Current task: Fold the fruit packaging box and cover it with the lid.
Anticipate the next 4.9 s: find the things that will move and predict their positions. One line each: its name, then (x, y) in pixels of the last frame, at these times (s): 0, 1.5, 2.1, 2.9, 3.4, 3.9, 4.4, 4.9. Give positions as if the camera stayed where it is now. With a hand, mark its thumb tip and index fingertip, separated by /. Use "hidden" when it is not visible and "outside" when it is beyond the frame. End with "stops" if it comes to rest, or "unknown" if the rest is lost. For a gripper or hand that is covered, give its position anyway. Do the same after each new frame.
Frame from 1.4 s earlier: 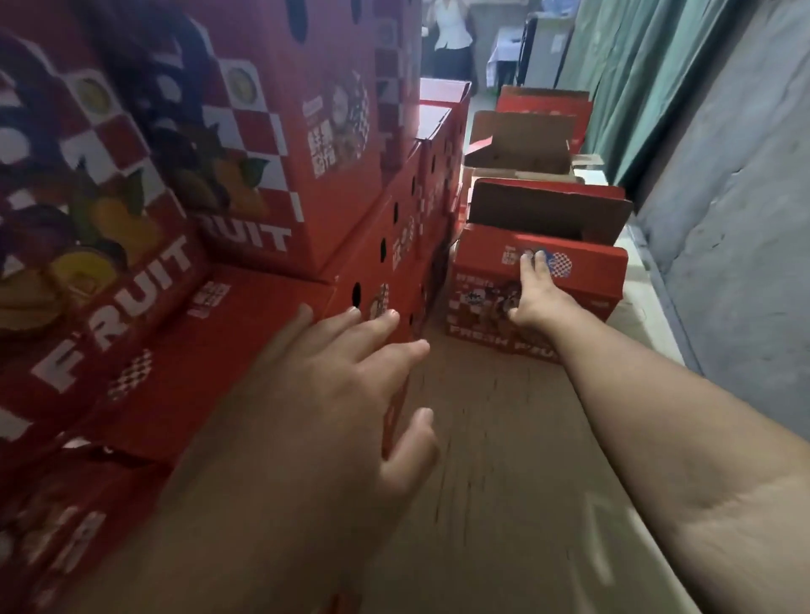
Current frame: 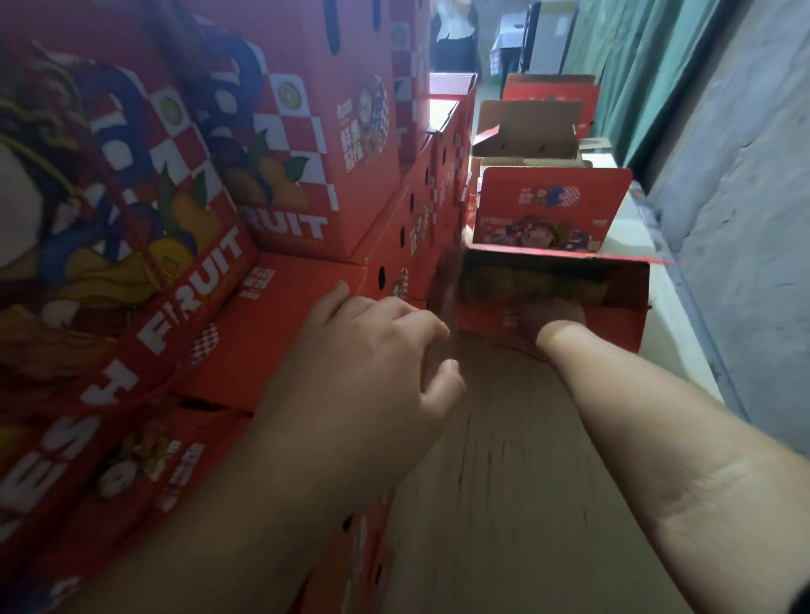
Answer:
red fruit gift box with rope handles: (554, 301) outside hidden hidden outside outside outside (64, 307)
left hand: (465, 352)/(457, 327) outside unknown
right hand: (511, 312)/(520, 299) outside unknown

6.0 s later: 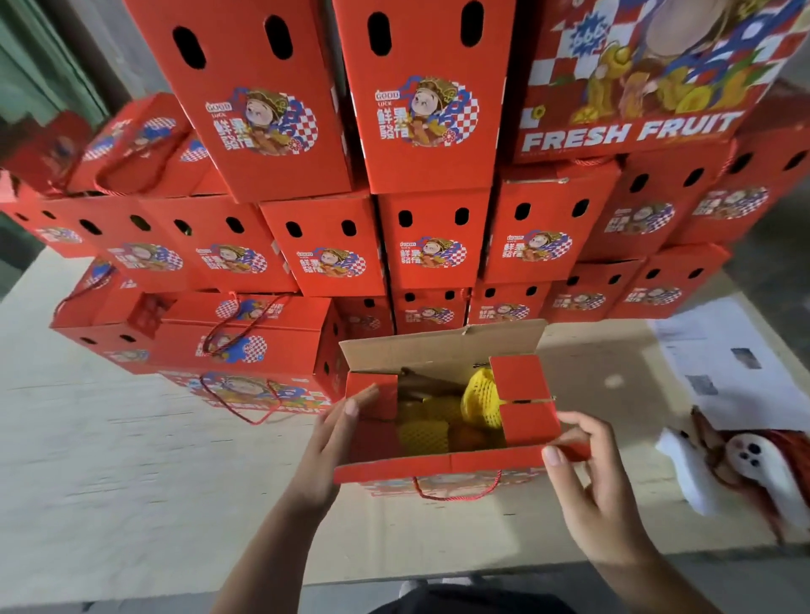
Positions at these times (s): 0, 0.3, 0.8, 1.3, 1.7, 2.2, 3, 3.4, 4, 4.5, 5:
red fruit gift box with rope handles: (449, 428) (450, 425) (459, 429) (457, 429) (459, 430) (454, 432) (447, 429) (437, 431) (442, 430) (445, 428) (491, 412)
left hand: (347, 403)/(378, 394) (378, 410)/(371, 381) (408, 429)/(389, 402) (420, 406)/(397, 362) (429, 410)/(404, 353) (403, 403)/(395, 381) (420, 401)/(423, 346) (419, 394)/(406, 341) (415, 408)/(412, 384) (429, 395)/(421, 352) (480, 491)/(473, 468)
right hand: (552, 447)/(556, 413) (525, 418)/(527, 375) (504, 351)/(526, 364) (490, 403)/(476, 347) (479, 408)/(478, 344) (488, 396)/(493, 345) (474, 400)/(469, 351) (446, 426)/(466, 354) (485, 414)/(492, 376) (434, 479)/(455, 403) (528, 415)/(508, 377)

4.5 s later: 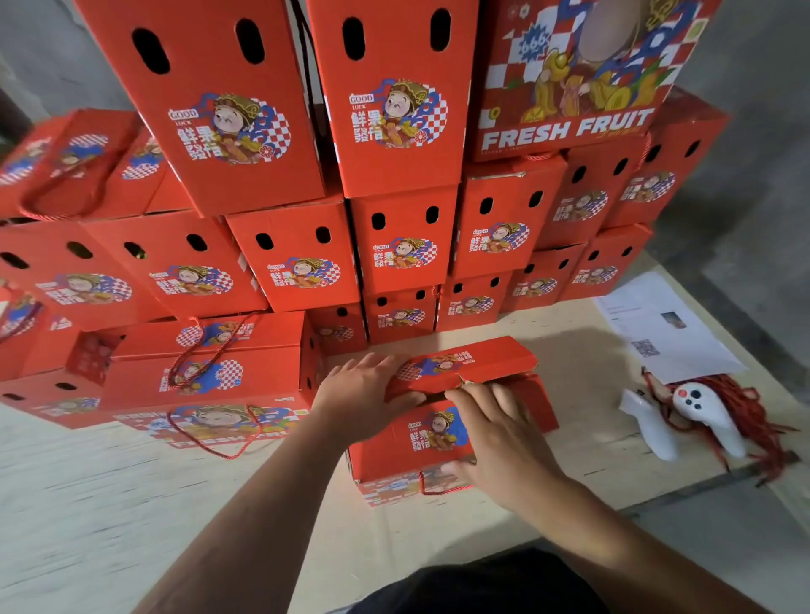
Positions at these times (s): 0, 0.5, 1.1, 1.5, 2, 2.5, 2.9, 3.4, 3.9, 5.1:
red fruit gift box with rope handles: (443, 420) (485, 397) (492, 421) (480, 432) (477, 427) (481, 430) (481, 434) (482, 432) (473, 428) (475, 409)
left hand: (424, 390)/(406, 351) (490, 471)/(476, 454) (446, 462)/(461, 382) (448, 456)/(442, 380) (403, 402)/(397, 400) (433, 410)/(416, 347) (409, 388)/(401, 347) (465, 477)/(446, 401) (425, 429)/(412, 416) (430, 425)/(416, 343)
right hand: (440, 472)/(448, 395) (517, 393)/(494, 361) (528, 390)/(518, 347) (495, 420)/(488, 371) (494, 410)/(480, 367) (481, 420)/(474, 363) (509, 393)/(508, 362) (493, 393)/(488, 348) (492, 413)/(490, 356) (489, 396)/(520, 367)

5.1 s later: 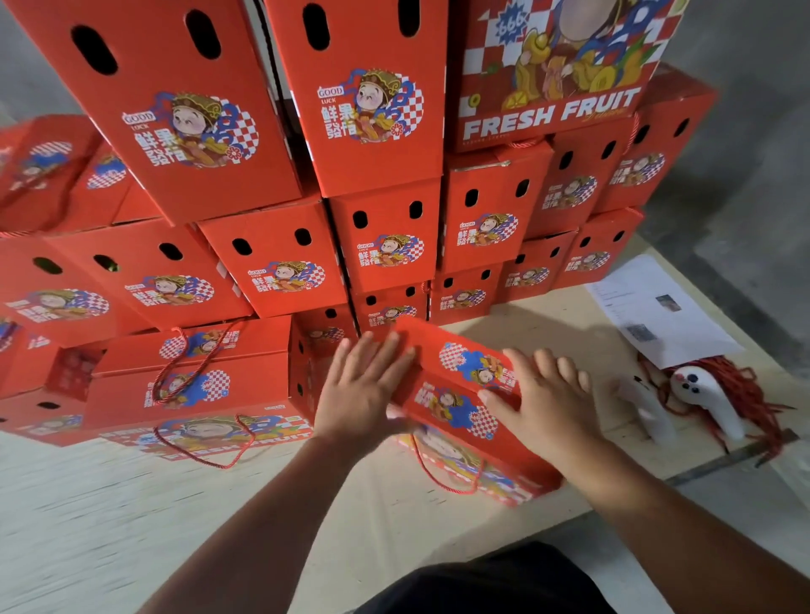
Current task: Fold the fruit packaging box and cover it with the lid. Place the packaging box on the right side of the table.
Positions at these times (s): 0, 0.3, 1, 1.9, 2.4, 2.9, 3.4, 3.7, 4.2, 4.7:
red fruit gift box with rope handles: (471, 408) (468, 405) (501, 406) (621, 350) (594, 360) (491, 330) (426, 343) (426, 342) (430, 342) (442, 339)
left hand: (425, 426)/(407, 343) (413, 395)/(448, 425) (466, 338)/(480, 310) (399, 415)/(401, 413) (350, 451)/(354, 433) (344, 395)/(331, 375) (343, 340)/(322, 337) (341, 322)/(334, 323) (341, 338)/(332, 326) (244, 480)/(244, 437)
right hand: (485, 393)/(515, 362) (473, 397)/(482, 424) (449, 344)/(423, 343) (549, 213)/(529, 280) (540, 221)/(548, 273) (431, 164)/(466, 219) (472, 314)/(505, 285) (481, 287)/(482, 288) (508, 275)/(497, 286) (299, 432)/(266, 409)

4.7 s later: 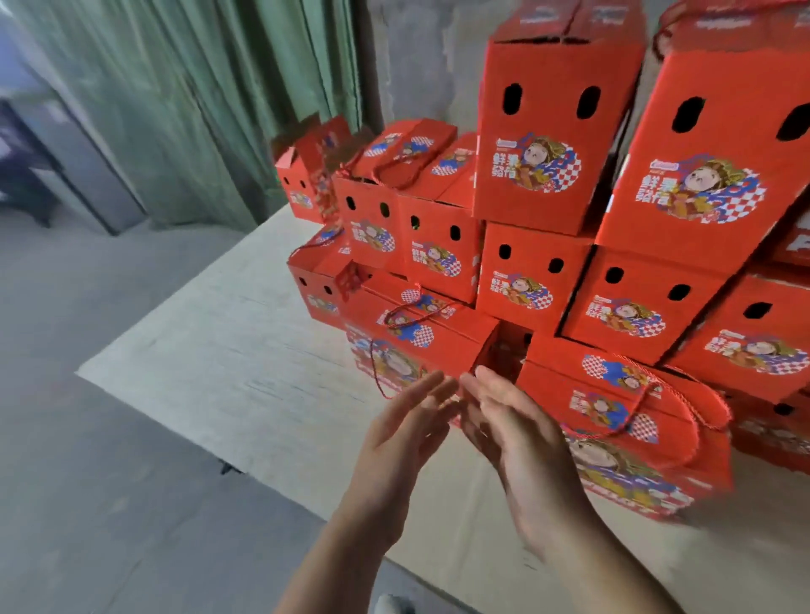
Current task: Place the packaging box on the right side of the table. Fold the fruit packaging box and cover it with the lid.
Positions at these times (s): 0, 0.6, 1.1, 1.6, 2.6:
left hand: (436, 404)/(446, 379) (116, 327)/(134, 293) (152, 226)/(171, 218) (226, 190)/(239, 182) (302, 186)/(307, 177)
right hand: (484, 401)/(472, 370) (123, 322)/(125, 287) (143, 222)/(162, 211) (221, 192)/(237, 179) (349, 210)/(360, 186)

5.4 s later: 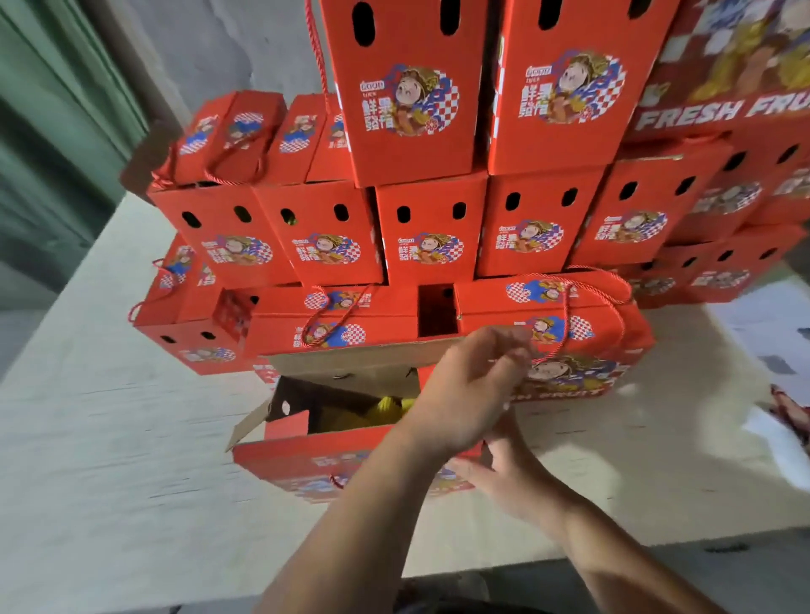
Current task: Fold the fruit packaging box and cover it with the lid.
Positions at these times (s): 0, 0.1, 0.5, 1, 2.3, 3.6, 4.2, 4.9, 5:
red fruit gift box with rope handles: hidden (362, 435) (372, 440) (357, 440) (356, 430) (353, 449) (342, 448) (346, 442) (347, 442)

